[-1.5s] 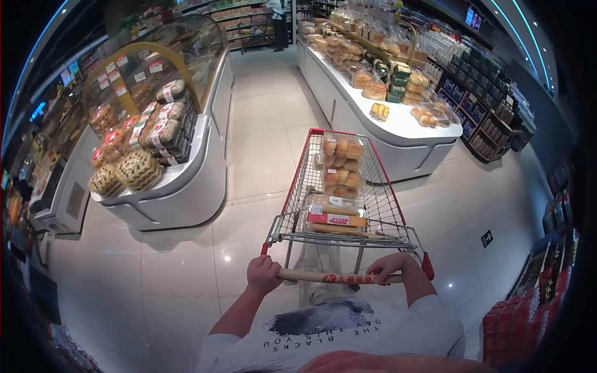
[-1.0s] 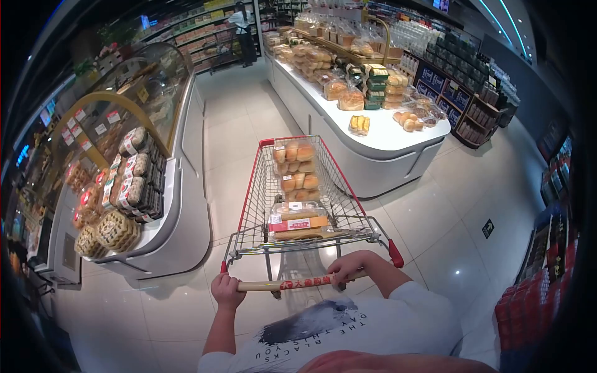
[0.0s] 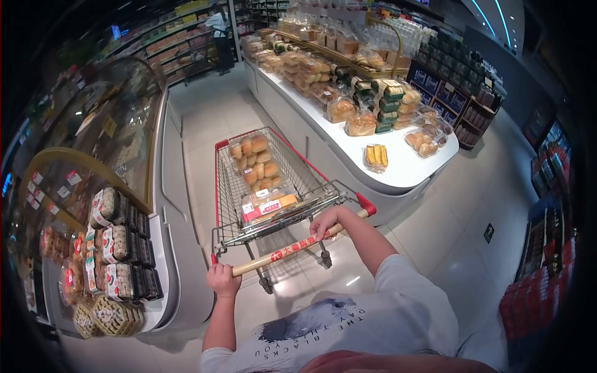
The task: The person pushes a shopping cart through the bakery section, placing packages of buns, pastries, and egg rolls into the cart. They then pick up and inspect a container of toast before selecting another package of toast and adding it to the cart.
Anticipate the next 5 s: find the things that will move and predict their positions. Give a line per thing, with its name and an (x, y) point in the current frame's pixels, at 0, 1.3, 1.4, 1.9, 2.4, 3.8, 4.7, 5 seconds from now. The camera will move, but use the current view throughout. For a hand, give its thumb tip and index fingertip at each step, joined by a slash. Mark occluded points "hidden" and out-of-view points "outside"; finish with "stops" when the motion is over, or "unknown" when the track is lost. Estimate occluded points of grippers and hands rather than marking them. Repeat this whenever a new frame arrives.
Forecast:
red-trimmed wire shopping cart: (272, 196) (248, 133) (247, 129) (242, 116) (240, 110) (250, 90) (247, 99) (247, 99)
left hand: (232, 269)/(230, 272) (207, 133)/(205, 131) (209, 127)/(206, 125) (213, 107)/(211, 106) (216, 96)/(214, 94) (256, 60)/(262, 54) unknown
right hand: (317, 241)/(319, 239) (283, 104)/(286, 102) (282, 99)/(285, 98) (276, 83)/(278, 83) (272, 76)/(273, 76) (308, 111)/(311, 112) unknown

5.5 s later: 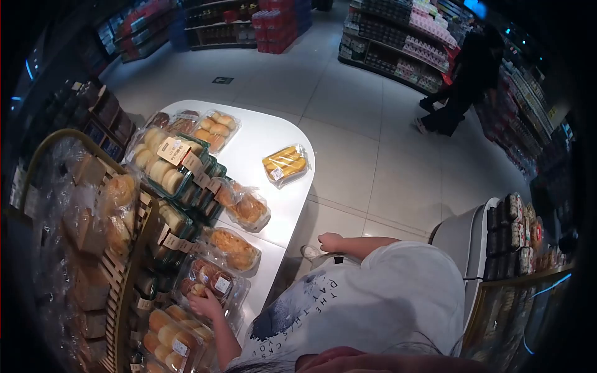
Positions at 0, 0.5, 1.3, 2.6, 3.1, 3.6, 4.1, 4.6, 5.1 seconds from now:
clear box of brown swirl pastries: (211, 283) (210, 288) (212, 291) (234, 340) outside outside outside outside outside
left hand: (204, 290)/(189, 295) (220, 309)/(225, 312) (208, 312)/(212, 310) (293, 368)/outside outside outside stops
right hand: (322, 248)/(320, 242) (298, 242)/(299, 239) (319, 206)/(319, 203) (253, 310)/(233, 316) outside outside outside outside outside

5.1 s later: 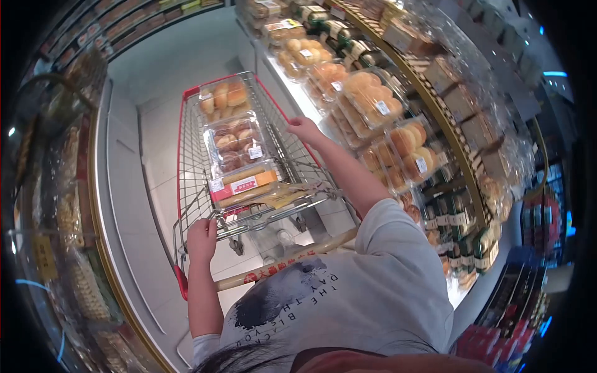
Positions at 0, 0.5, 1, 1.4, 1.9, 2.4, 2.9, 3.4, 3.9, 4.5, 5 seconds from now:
red-trimmed wire shopping cart: (244, 168) (252, 173) (245, 170) (247, 168) (244, 171) (242, 163) (242, 161) (238, 164) (235, 157) (229, 132) (211, 112)
clear box of brown swirl pastries: hidden (409, 215) (404, 211) (401, 215) (403, 243) (442, 228) (370, 120) (233, 140) (229, 138) (191, 84) (191, 84)
left hand: (213, 221)/(210, 227) (220, 226)/(217, 226) (198, 214)/(201, 210) (202, 213)/(205, 215) (210, 220)/(208, 220) (208, 218)/(205, 220) (202, 213)/(200, 216) (193, 211)/(193, 216) (194, 200)/(192, 206) (181, 173)/(177, 180) (165, 144)/(162, 148)
right hand: (288, 131)/(293, 124) (400, 234)/(397, 238) (406, 233)/(399, 236) (405, 234)/(401, 235) (423, 261)/(415, 262) (477, 242)/(480, 241) (438, 124)/(429, 101) (262, 136)/(259, 139) (258, 146)/(266, 141) (286, 130)/(289, 131) (259, 102)/(261, 105)

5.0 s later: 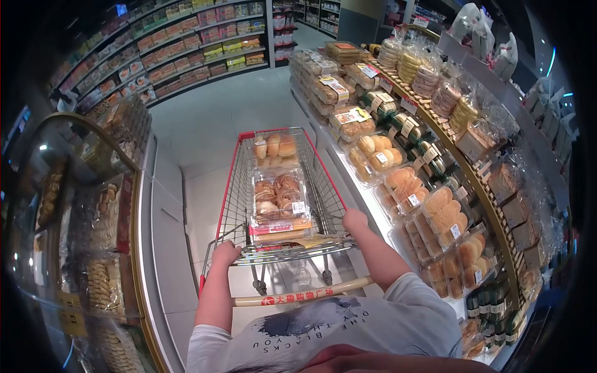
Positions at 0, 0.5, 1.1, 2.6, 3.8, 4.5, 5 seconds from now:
red-trimmed wire shopping cart: (280, 205) (262, 160) (242, 130) (238, 85) (244, 60) (245, 53) (251, 49)
left hand: (240, 249)/(233, 249) (225, 203)/(221, 207) (210, 164)/(206, 169) (213, 107)/(211, 111) (217, 74)/(219, 75) (221, 64)/(219, 67) (227, 56)/(226, 59)
right hand: (348, 219)/(348, 220) (319, 168)/(319, 169) (292, 137)/(293, 139) (274, 85)/(275, 88) (267, 59)/(268, 61) (264, 54)/(265, 56) (267, 52)/(267, 54)

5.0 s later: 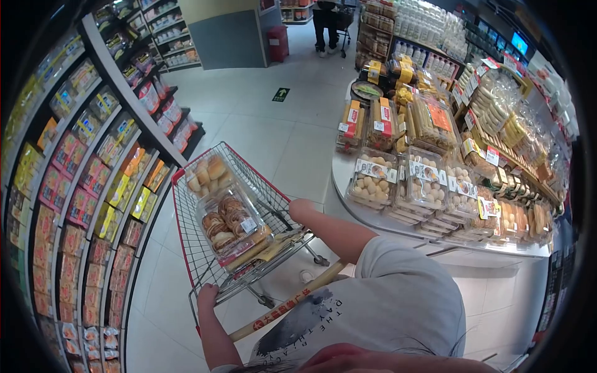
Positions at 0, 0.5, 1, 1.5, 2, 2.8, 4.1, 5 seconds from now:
red-trimmed wire shopping cart: (238, 228) (233, 185) (229, 163) (218, 163) (210, 177) (182, 206) (132, 299) (153, 356)
left hand: (215, 286)/(214, 289) (201, 237)/(200, 241) (188, 208)/(187, 210) (174, 189)/(173, 193) (174, 191)/(173, 193) (151, 194)/(153, 191) (118, 247)/(122, 243) (141, 291)/(147, 285)
right hand: (295, 213)/(295, 213) (284, 179)/(284, 180) (274, 167)/(275, 169) (253, 183)/(256, 182) (234, 210)/(239, 209) (193, 261)/(196, 263) (133, 343)/(137, 343) outside

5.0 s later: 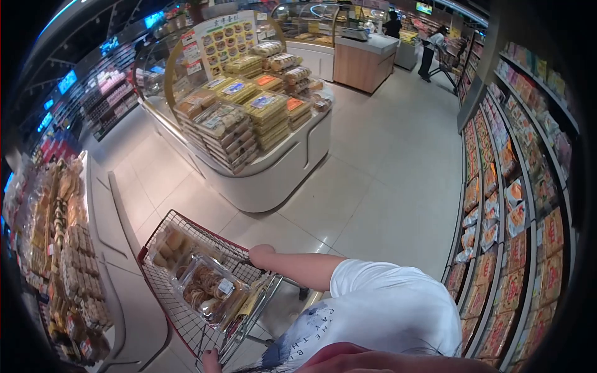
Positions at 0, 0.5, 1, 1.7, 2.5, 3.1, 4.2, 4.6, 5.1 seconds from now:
red-trimmed wire shopping cart: (213, 287) (220, 269) (217, 260) (207, 261) (203, 265) (202, 272) (216, 288) stops
clear box of yellow egg rolls with blue label: (265, 104) (265, 104) (265, 104) (265, 104) (265, 104) (265, 104) (268, 84) (243, 157) (252, 178)
left hand: (214, 349)/(212, 351) (192, 319)/(192, 322) (188, 309)/(186, 312) (286, 262)/(271, 255) (280, 235)/(260, 224) (276, 199)/(265, 198) (282, 176)/(271, 183) (259, 165)/(250, 169) (274, 191)/(248, 199)
right hand: (257, 259)/(258, 260) (257, 244)/(258, 244) (261, 241)/(261, 240) (386, 248)/(389, 251) (378, 229)/(382, 231) (324, 149)/(327, 151) (293, 73)/(294, 74) (258, 116)/(259, 114) (260, 149)/(244, 154)

